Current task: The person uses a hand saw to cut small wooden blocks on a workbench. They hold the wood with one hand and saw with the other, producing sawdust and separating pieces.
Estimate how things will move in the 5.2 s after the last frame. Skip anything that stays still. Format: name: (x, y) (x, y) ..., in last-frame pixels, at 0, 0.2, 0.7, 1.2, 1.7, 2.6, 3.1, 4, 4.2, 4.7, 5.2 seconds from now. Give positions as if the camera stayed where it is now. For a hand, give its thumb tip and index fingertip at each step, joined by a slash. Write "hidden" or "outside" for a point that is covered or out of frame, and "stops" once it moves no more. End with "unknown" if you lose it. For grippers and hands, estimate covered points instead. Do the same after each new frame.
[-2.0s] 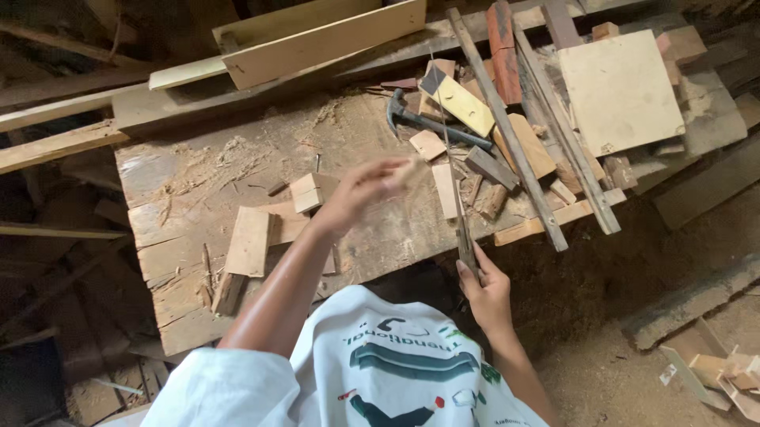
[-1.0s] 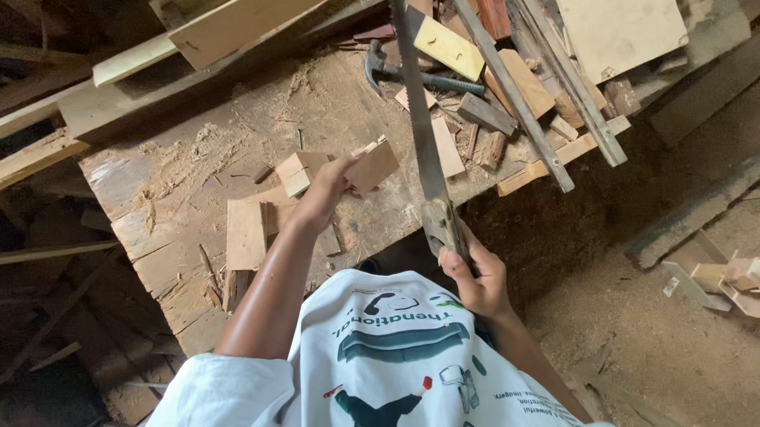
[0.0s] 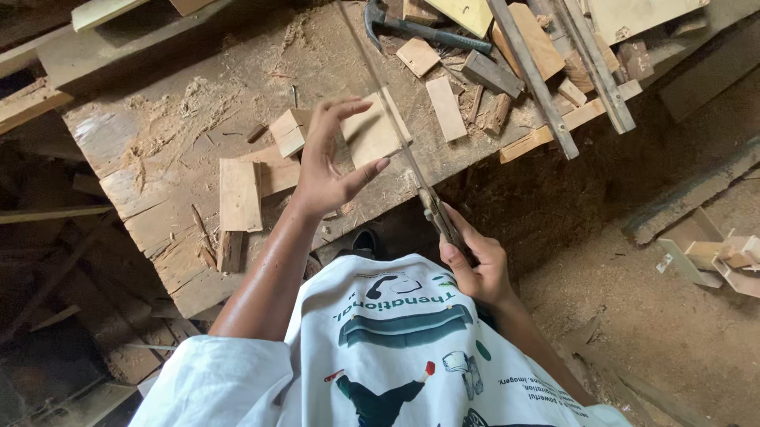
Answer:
hand saw with wooden handle: (397, 128) (386, 127) (393, 122) (391, 133) (401, 152) (406, 162) (407, 158) (393, 157) (388, 151) (413, 199) (428, 202)
small flat pale wooden block: (375, 128) (374, 127) (379, 153) (376, 153) (379, 141) (385, 147) (386, 142) (380, 147) (377, 139) (367, 161) (374, 172)
left hand: (387, 165)/(367, 104) (388, 159)/(363, 100) (379, 154)/(383, 153) (379, 148)/(378, 156) (375, 127)/(371, 140) (379, 132)/(373, 140) (385, 133)/(377, 140) (388, 145)/(369, 148) (376, 131)/(369, 139) (362, 130)/(354, 140) (368, 159)/(364, 144)
right hand: (444, 246)/(445, 205) (443, 249)/(448, 209) (424, 217)/(420, 189) (413, 208)/(412, 184) (418, 223)/(415, 201) (418, 219)/(419, 199) (417, 213)/(413, 193) (426, 226)/(427, 200) (424, 222)/(426, 196) (454, 286)/(457, 261) (476, 302)/(467, 267)

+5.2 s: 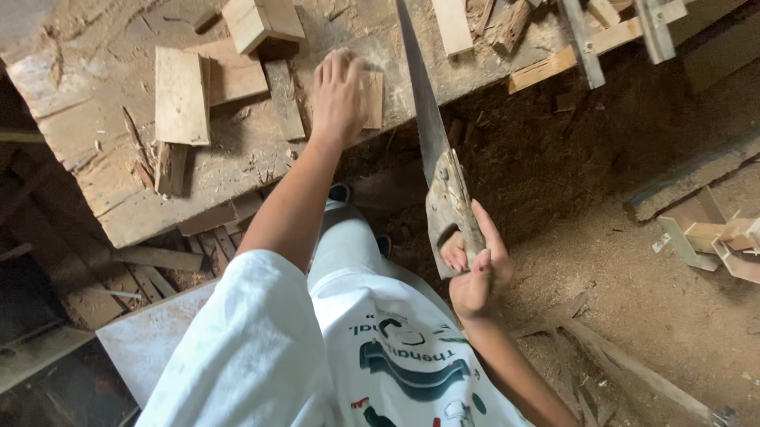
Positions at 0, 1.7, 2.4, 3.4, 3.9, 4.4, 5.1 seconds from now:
hand saw with wooden handle: (427, 116) (389, 125) (385, 125) (370, 96) (384, 124) (389, 111) (373, 117)
right hand: (479, 245)/(470, 203) (423, 216)/(418, 187) (419, 226)/(413, 199) (399, 195)/(400, 168) (403, 201)/(403, 177) (408, 175)/(410, 152) (400, 205)/(400, 176)

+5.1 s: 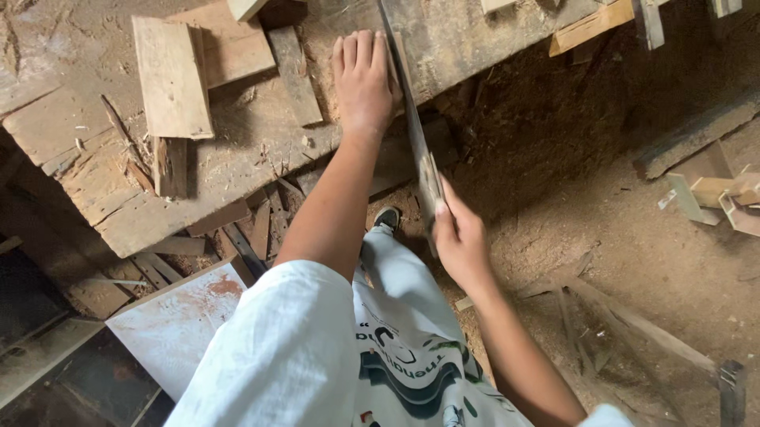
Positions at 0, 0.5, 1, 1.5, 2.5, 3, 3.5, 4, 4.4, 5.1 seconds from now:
hand saw with wooden handle: (407, 97) (417, 95) (474, 123) (436, 90) (428, 46) (421, 32) (419, 31) (421, 30) (422, 31) (420, 39)
small flat pale wooden block: (391, 69) (395, 69) (396, 69) (393, 87) (398, 70) (401, 70) (395, 81) (402, 83) stops
left hand: (384, 65)/(375, 30) (383, 72)/(378, 38) (381, 66)/(377, 33) (401, 124)/(391, 57) (393, 70)/(397, 43) (401, 80)/(396, 63) (398, 76)/(388, 64) (403, 77)/(392, 72) stops
right hand: (438, 205)/(438, 169) (438, 193)/(439, 165) (490, 245)/(491, 211) (479, 222)/(480, 181) (463, 168)/(460, 124) (460, 156)/(454, 114) (456, 148)/(457, 109) (451, 142)/(448, 104) (450, 138)/(442, 105) (449, 133)/(440, 98)

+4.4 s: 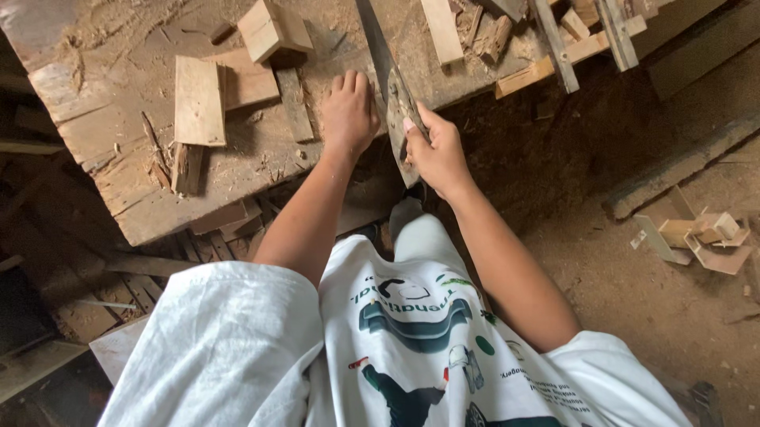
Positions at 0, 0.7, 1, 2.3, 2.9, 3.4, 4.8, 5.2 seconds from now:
hand saw with wooden handle: (378, 50) (377, 55) (373, 52) (381, 84) (389, 69) (391, 72) (420, 105) (389, 83)
left hand: (370, 89)/(363, 84) (369, 91)/(362, 86) (369, 94)/(362, 84) (362, 77)/(357, 72) (359, 53)/(357, 66) (362, 53)/(360, 64) (363, 95)/(355, 66) (367, 86)/(358, 54)
right hand: (402, 124)/(396, 102) (401, 120)/(395, 98) (399, 120)/(394, 96) (403, 157)/(400, 129) (411, 160)/(412, 132) (406, 173)/(410, 142) (449, 190)/(441, 170) (424, 158)/(418, 142)

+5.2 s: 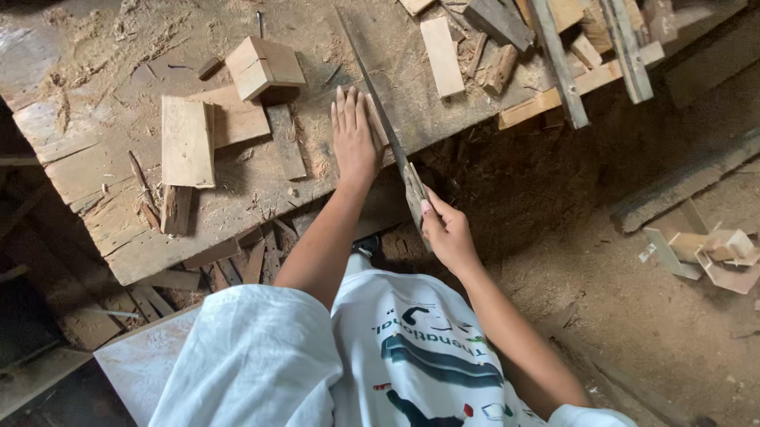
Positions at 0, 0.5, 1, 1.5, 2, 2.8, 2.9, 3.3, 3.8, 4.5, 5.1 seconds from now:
hand saw with wooden handle: (387, 128) (397, 158) (409, 183) (412, 184) (401, 157) (397, 143) (396, 146) (397, 143) (407, 176) (400, 162) (388, 123)
left hand: (366, 123)/(355, 91) (370, 123)/(361, 94) (359, 131)/(361, 100) (359, 132)/(361, 102) (368, 134)/(366, 107) (373, 139)/(364, 111) (369, 137)/(363, 110) (370, 136)/(364, 108) (359, 132)/(362, 102) (365, 130)/(366, 100) (375, 141)/(367, 106)
right hand: (423, 207)/(417, 187) (435, 237)/(431, 217) (440, 253)/(434, 234) (445, 248)/(442, 227) (432, 223)/(427, 206) (430, 220)/(421, 207) (429, 217)/(424, 201) (429, 213)/(422, 195) (433, 231)/(429, 212) (431, 225)/(425, 207) (426, 202)/(421, 190)

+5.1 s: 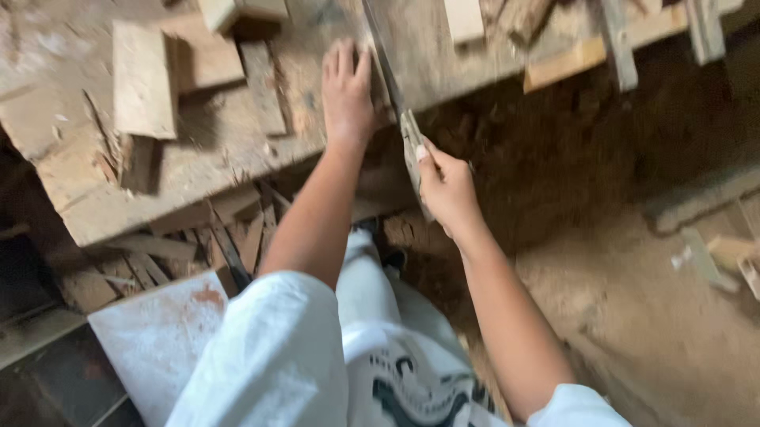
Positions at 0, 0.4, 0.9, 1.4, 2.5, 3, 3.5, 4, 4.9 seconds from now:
hand saw with wooden handle: (387, 77) (380, 78) (389, 95) (395, 136) (393, 139) (393, 112) (372, 68) (410, 88) outside
small flat pale wooden block: (375, 83) (372, 89) (371, 78) (370, 93) (368, 88) (368, 76) (368, 79) (363, 57) (362, 17)
left hand: (373, 102)/(364, 56) (368, 104)/(362, 58) (370, 103)/(360, 55) (355, 95)/(359, 57) (362, 93)/(363, 65) (354, 90)/(355, 54) (368, 99)/(359, 60) (354, 91)/(342, 54) (363, 105)/outside
right hand: (426, 177)/(422, 163) (419, 175)/(418, 160) (421, 188)/(418, 171) (418, 186)/(413, 169) (413, 198)/(413, 177) (422, 182)/(415, 168) (416, 161)/(405, 152) (438, 179)/(434, 160) outside

